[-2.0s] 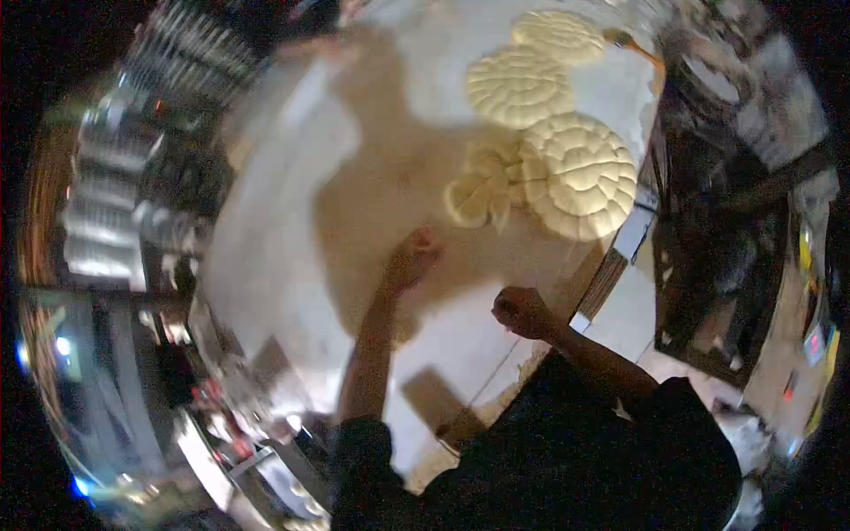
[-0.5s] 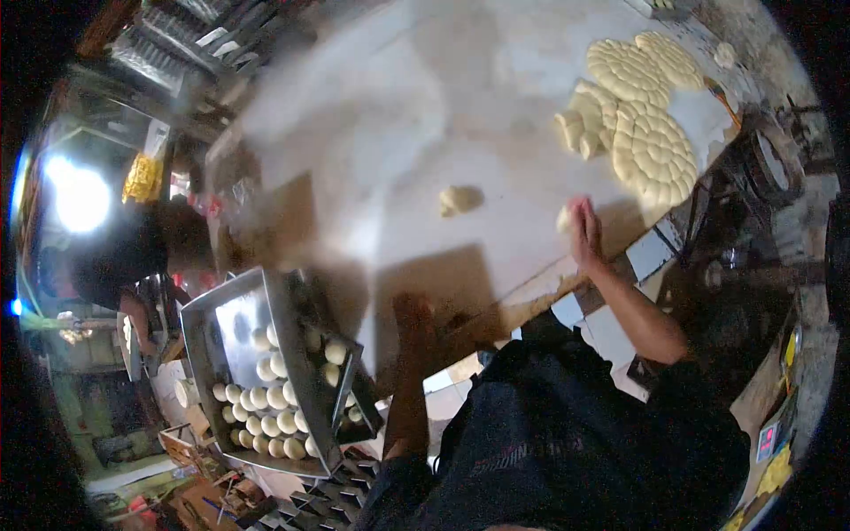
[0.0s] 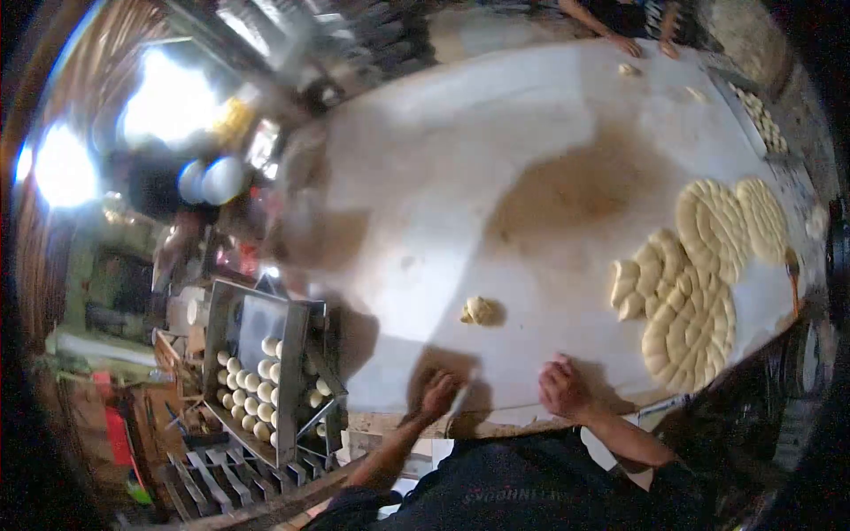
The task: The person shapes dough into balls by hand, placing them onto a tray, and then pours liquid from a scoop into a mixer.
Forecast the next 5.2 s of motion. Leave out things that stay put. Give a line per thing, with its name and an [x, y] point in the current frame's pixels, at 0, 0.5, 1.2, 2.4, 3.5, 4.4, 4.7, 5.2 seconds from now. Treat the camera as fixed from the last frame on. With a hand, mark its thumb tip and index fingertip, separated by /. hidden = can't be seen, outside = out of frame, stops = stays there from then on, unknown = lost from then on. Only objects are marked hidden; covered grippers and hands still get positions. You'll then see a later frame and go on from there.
dough ball: hidden [430, 371] [300, 380] hidden hidden hidden hidden [279, 318]
dough ball: [576, 355] [576, 351] [523, 336] hidden hidden hidden hidden [296, 324]
dough ball: hidden hidden hidden hidden [530, 369] [567, 340] [578, 330] [573, 335]
left hand: [456, 375]/[453, 361] [441, 360]/[437, 349] [280, 391]/[276, 366] [638, 266]/[628, 258] [437, 370]/[422, 344] [468, 324]/[457, 323] [425, 346]/[422, 339] [383, 416]/[390, 398]
right hand: [544, 378]/[548, 368] [563, 341]/[567, 334] [481, 337]/[484, 336] [608, 347]/[593, 346] [529, 365]/[557, 361] [547, 319]/[553, 311] [569, 321]/[571, 318] [560, 317]/[563, 319]

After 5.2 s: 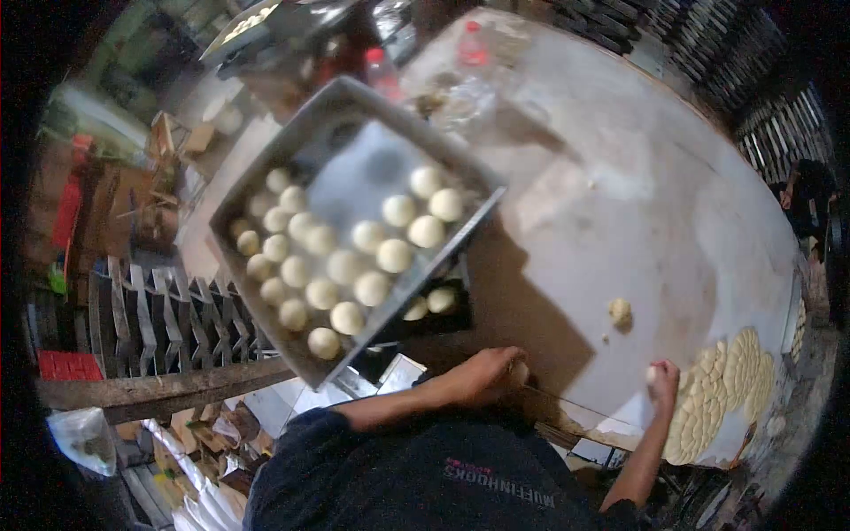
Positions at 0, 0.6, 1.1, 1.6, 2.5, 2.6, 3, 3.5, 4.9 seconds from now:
dough ball: [518, 373] [319, 212] hidden hidden hidden hidden hidden hidden hidden
dough ball: [652, 376] [349, 194] hidden hidden hidden hidden hidden hidden hidden
dough ball: hidden hidden hidden hidden [593, 387] [584, 374] hidden hidden [365, 162]
dough ball: hidden hidden hidden hidden [607, 370] [620, 373] [652, 400] [675, 368] [386, 150]
left hand: [515, 377]/[525, 357] [340, 232]/[327, 182] [668, 385]/[684, 360] [706, 370]/[709, 351] [583, 360]/[585, 345] [572, 344]/[571, 331] [574, 325]/[568, 302] [570, 311]/[569, 301] [396, 181]/[379, 124]
right hand: [654, 357]/[651, 359] [377, 210]/[375, 188] [647, 391]/[652, 392] [663, 406]/[670, 404] [607, 369]/[616, 362] [634, 371]/[640, 368] [652, 381]/[662, 382] [663, 360]/[669, 355] [401, 165]/[401, 146]

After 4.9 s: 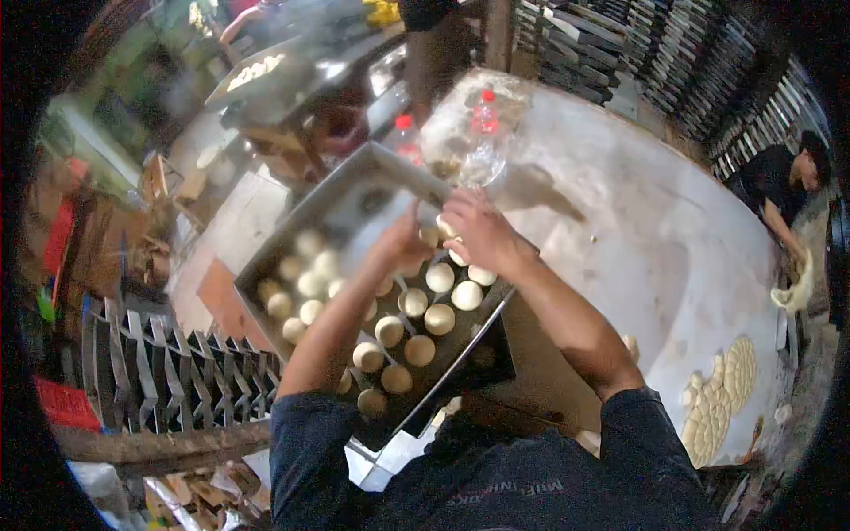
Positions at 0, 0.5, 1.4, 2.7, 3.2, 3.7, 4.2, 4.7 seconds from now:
dough ball: hidden hidden [648, 396] hidden hidden [480, 372] hidden hidden
dough ball: hidden hidden [644, 411] [665, 380] [659, 370] [651, 358] [414, 238] hidden
left hand: [431, 248]/[413, 193] [688, 373]/[698, 346] [658, 399]/[655, 388] [580, 339]/[574, 332] [589, 322]/[583, 318] [463, 384]/[487, 339] [369, 267]/[361, 227] [702, 345]/[720, 322]
right hand: [452, 238]/[452, 221] [637, 389]/[640, 390] [646, 410]/[645, 409] [663, 380]/[667, 378] [666, 358]/[670, 356] [647, 346]/[643, 347] [418, 248]/[415, 229] [659, 413]/[661, 415]

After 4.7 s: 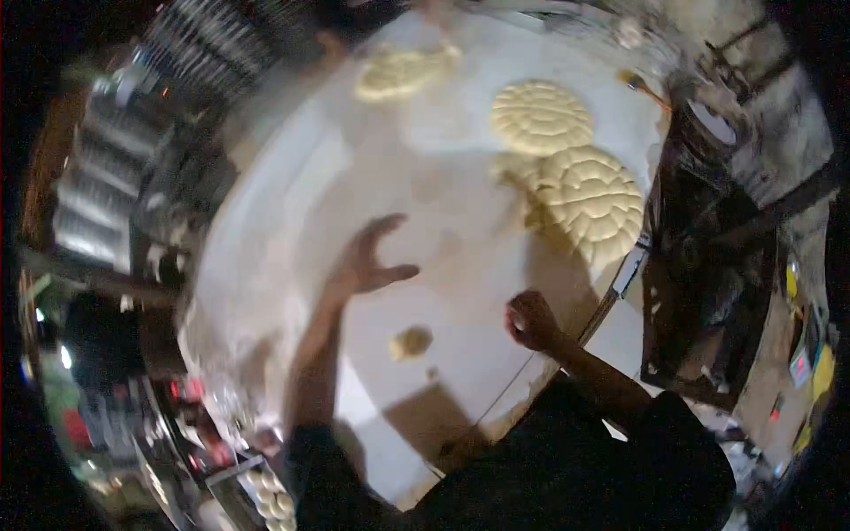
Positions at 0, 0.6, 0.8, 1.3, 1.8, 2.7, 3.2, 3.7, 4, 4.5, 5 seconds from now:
dough ball: hidden [492, 203] [459, 295] [404, 409] hidden hidden hidden hidden hidden hidden hidden
dough ball: hidden hidden hidden [470, 379] [459, 317] hidden hidden [417, 337] [437, 330] hidden hidden
left hand: [415, 267]/[402, 214] [501, 215]/[487, 205] [477, 294]/[452, 286] [401, 415]/[394, 414] [392, 378]/[372, 374] [421, 426]/[404, 418] [413, 390]/[405, 386] [400, 344]/[397, 335] [424, 346]/[432, 349] [405, 412]/[388, 408] [402, 418]/[393, 413]
right hand: [510, 312]/[514, 309] [538, 283]/[544, 282] [533, 285]/[540, 285] [463, 368]/[472, 353] [451, 318]/[455, 309] [463, 340]/[457, 335] [470, 334]/[468, 325] [403, 342]/[403, 335] [417, 325]/[420, 319] [485, 330]/[489, 323] [470, 343]/[466, 335]

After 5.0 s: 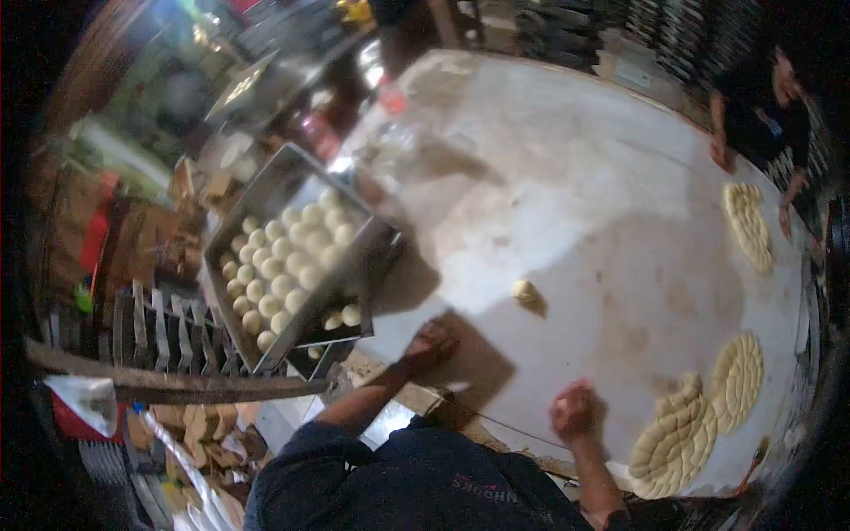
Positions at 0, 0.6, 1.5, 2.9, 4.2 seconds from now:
dough ball: hidden [586, 396] [243, 226] hidden hidden
left hand: [456, 337]/[458, 326] [324, 354]/[337, 331] [241, 375]/[237, 371] outside outside
right hand: [563, 393]/[570, 388] [582, 371]/[586, 376] [326, 223]/[333, 219] [341, 513]/[343, 509] outside

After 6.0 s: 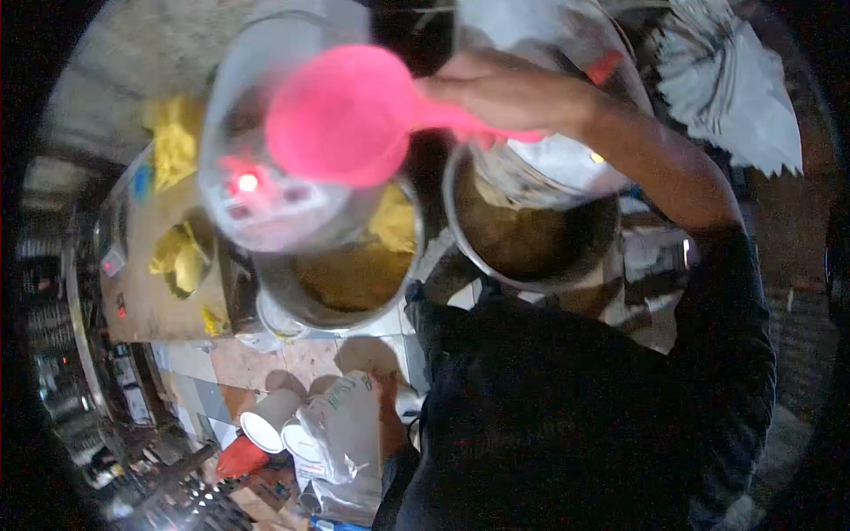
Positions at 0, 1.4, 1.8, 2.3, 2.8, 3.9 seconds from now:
pink plastic scoop: [345, 115] [515, 261] [514, 261] [510, 262] [507, 265] [508, 269]
left hand: [376, 371]/[387, 363] [414, 383]/[408, 375] [411, 383]/[410, 379] [420, 383]/[417, 382] [419, 376]/[420, 376] [425, 377]/[420, 377]
right hand: [417, 84]/[455, 130] [551, 276]/[551, 274] [554, 264]/[547, 276] [550, 266]/[548, 279] [546, 274]/[545, 277] [548, 272]/[549, 283]

